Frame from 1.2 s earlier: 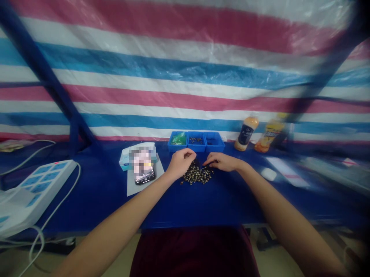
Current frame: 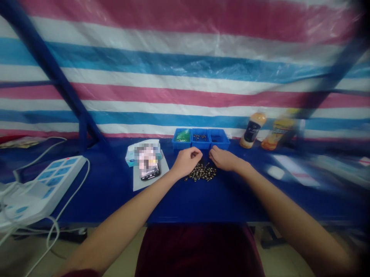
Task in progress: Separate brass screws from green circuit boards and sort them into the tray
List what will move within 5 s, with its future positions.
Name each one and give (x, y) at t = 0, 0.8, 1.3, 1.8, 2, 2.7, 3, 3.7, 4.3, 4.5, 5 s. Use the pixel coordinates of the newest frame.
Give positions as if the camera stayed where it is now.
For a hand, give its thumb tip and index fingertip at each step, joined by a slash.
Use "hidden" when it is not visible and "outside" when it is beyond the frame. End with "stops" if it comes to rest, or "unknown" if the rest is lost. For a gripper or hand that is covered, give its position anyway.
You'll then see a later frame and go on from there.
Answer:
small dark component: hidden (203, 152) (207, 148) (219, 140) (210, 146) (211, 145) hidden hidden hidden hidden hidden
left hand: (201, 155)/(203, 156) (202, 153)/(200, 152) (202, 153)/(200, 152) (202, 153)/(200, 153) (202, 154)/(201, 152) (203, 154)/(201, 157) (203, 153)/(201, 157) (203, 153)/(202, 150) (190, 150)/(182, 153) (186, 147)/(176, 151) (197, 151)/(190, 154)
right hand: (211, 157)/(211, 157) (203, 154)/(204, 155) (209, 147)/(210, 146) (218, 137)/(221, 141) (212, 145)/(212, 148) (210, 144)/(213, 150) (218, 137)/(217, 143) (204, 152)/(206, 157) (211, 148)/(213, 151) (209, 157)/(205, 156) (206, 160)/(202, 160)

